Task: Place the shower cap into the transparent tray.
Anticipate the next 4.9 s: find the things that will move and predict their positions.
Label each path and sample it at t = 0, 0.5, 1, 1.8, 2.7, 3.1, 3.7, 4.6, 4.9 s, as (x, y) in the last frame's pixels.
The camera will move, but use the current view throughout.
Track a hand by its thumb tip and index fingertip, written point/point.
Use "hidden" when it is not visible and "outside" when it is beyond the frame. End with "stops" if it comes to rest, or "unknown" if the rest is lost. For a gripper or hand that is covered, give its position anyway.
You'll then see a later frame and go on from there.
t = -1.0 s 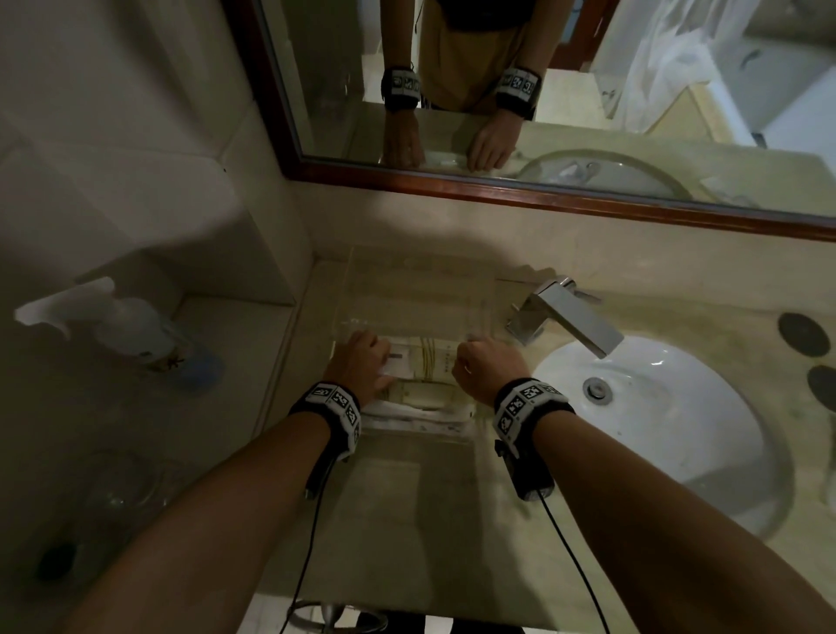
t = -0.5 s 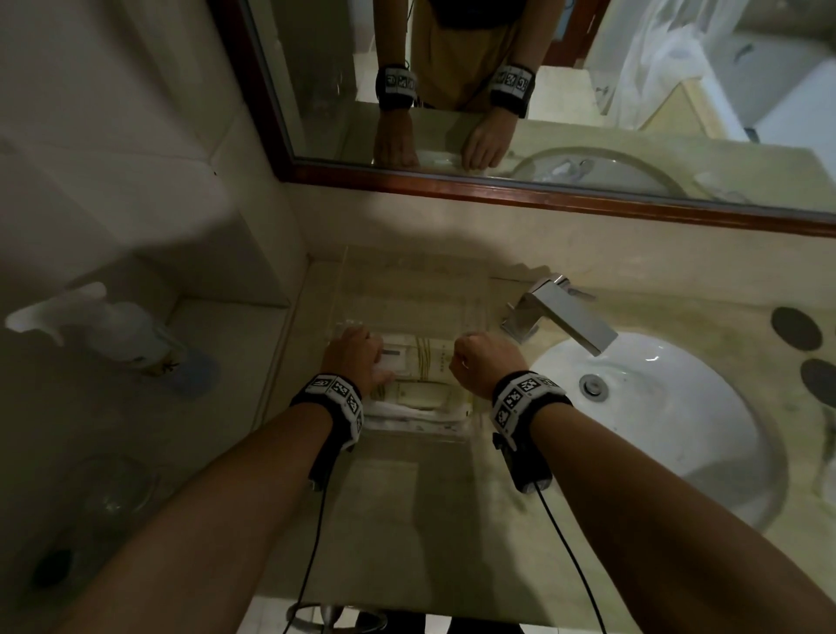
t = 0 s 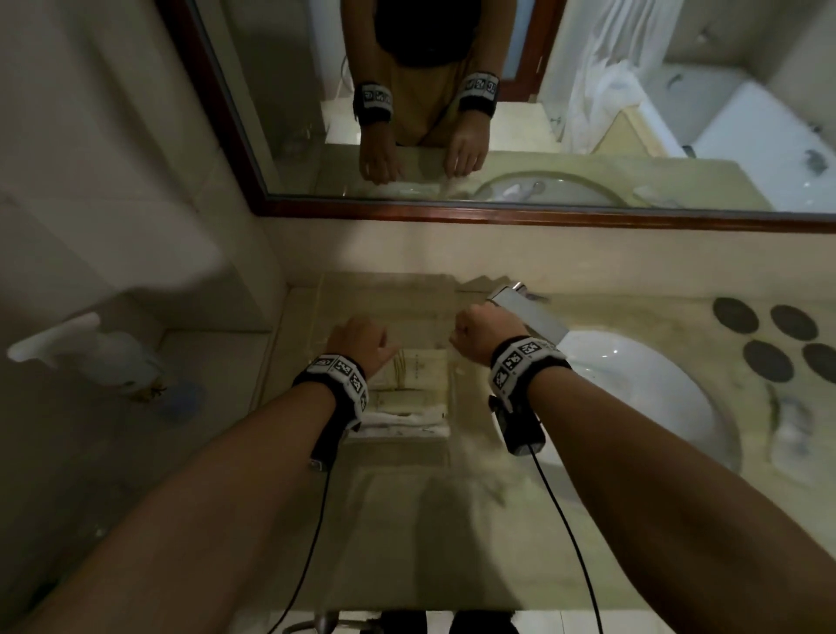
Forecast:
white shower cap packet: (790, 435) (790, 435) (790, 435) (790, 435) (792, 403) (734, 390) (557, 468) (392, 437) (395, 406)
left hand: (402, 342)/(380, 353) (581, 339)/(571, 348) (802, 436)/(796, 436) (817, 427)/(812, 402) (801, 418)/(786, 397) (736, 410)/(726, 380) (553, 509)/(537, 470) (382, 461)/(372, 429) (381, 421)/(375, 395)
right hand: (456, 329)/(469, 339) (675, 361)/(676, 363) outside outside outside outside (671, 452)/(675, 457) (460, 395)/(471, 408) (453, 377)/(459, 381)

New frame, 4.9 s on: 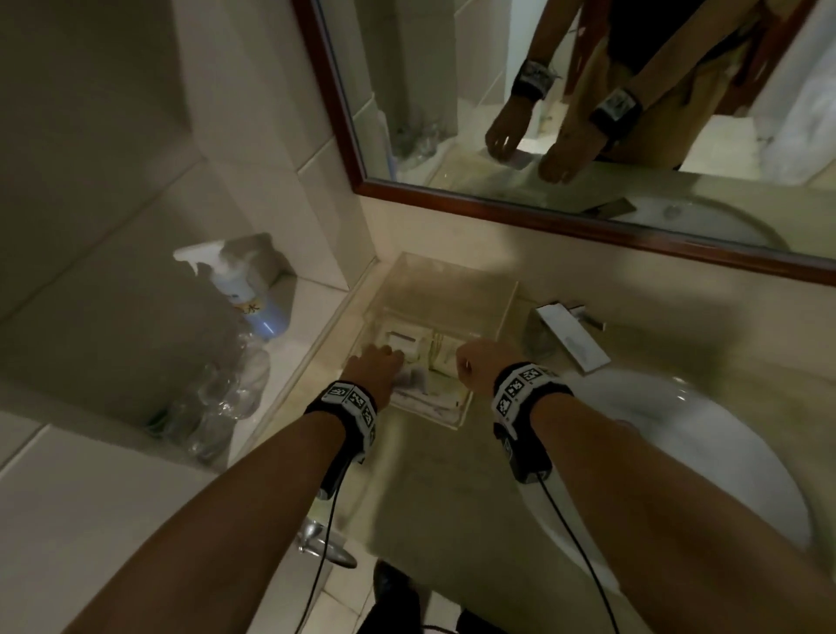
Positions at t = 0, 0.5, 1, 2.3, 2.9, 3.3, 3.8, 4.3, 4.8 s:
white shower cap packet: (413, 378) (434, 380) (417, 372) (412, 377) (410, 378) (410, 379) (421, 362) (429, 345) (437, 329)
transparent toiletry tray: (421, 373) (421, 373) (421, 373) (421, 373) (421, 373) (416, 369) (425, 352) (431, 336) (437, 319)
left hand: (389, 383)/(395, 361) (415, 379)/(425, 352) (406, 369)/(415, 342) (399, 381)/(414, 351) (400, 391)/(415, 356) (393, 406)/(412, 359) (404, 385)/(415, 350) (407, 365)/(421, 340) (405, 362)/(416, 332)
right hand: (466, 368)/(471, 374) (469, 364)/(474, 371) (423, 377)/(433, 353) (416, 380)/(429, 351) (408, 387)/(424, 354) (404, 410)/(419, 360) (428, 393)/(436, 350) (438, 386)/(437, 349) (452, 357)/(453, 322)

